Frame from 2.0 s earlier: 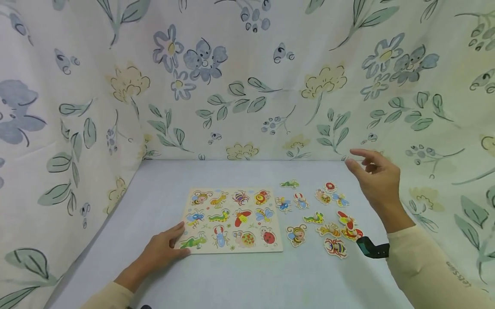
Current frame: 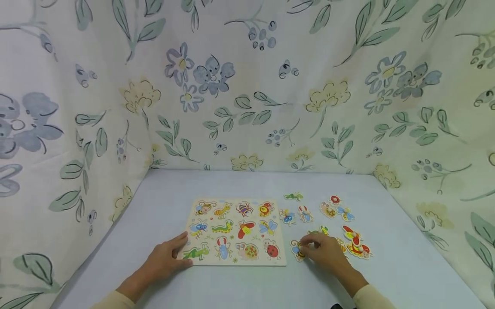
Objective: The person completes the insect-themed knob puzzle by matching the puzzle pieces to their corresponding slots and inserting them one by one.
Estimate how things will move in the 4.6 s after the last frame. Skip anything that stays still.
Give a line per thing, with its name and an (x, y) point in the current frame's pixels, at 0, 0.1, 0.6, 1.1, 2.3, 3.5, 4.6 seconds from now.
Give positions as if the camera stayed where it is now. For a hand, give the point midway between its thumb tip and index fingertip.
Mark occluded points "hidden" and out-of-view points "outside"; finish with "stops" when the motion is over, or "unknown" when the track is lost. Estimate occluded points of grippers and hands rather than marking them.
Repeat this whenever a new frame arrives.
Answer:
bee puzzle piece: (299, 251) (299, 250) (298, 241) (282, 218) (240, 201) (203, 208) (201, 211)
right hand: (300, 248) (300, 249) (299, 240) (282, 217) (238, 199) (205, 202) (202, 210)

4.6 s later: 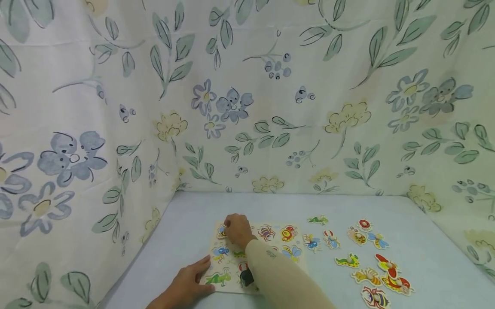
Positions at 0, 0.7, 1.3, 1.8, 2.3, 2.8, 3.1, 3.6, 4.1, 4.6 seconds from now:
right hand: (223, 230) (222, 231) (223, 232) (223, 231) (233, 213) (253, 198) (269, 195) (308, 188) (341, 195) (364, 211)

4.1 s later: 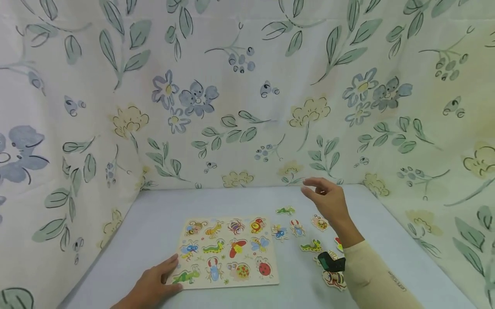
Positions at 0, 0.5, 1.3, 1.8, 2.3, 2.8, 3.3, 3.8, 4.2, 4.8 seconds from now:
orange ant puzzle piece: (329, 259) (329, 259) (329, 259) (329, 259) (327, 258) (326, 253) (334, 253) (329, 241) (309, 223) (267, 209)
right hand: (304, 186) (323, 200) (332, 232) (330, 247) (329, 259) (329, 257) (331, 252) (326, 237) (307, 220) (266, 204)

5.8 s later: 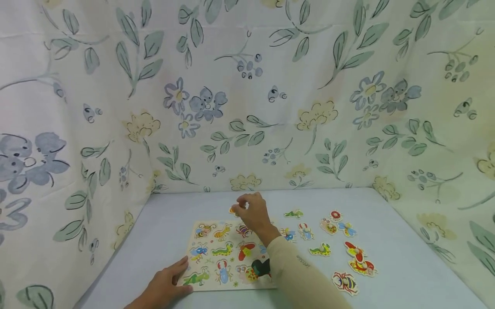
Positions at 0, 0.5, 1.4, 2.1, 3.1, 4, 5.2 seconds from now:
orange ant puzzle piece: (235, 209) (226, 214) (221, 232) stops
right hand: (234, 205) (224, 211) (218, 231) (218, 231) (244, 202) (296, 188) (348, 240)

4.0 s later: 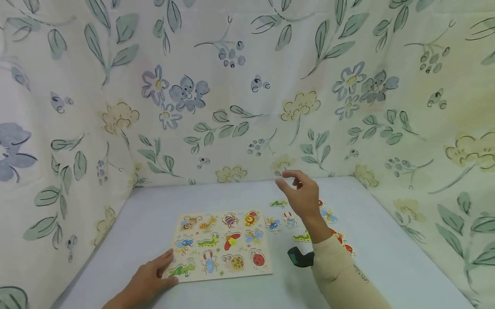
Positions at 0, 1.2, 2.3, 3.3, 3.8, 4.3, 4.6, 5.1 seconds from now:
striped spider puzzle piece: (326, 267) (326, 267) (325, 265) (324, 264) (323, 262) (317, 255) (307, 246) (275, 223)
right hand: (279, 179) (329, 228) (324, 260) (324, 265) (322, 262) (316, 254) (307, 246) (276, 222)

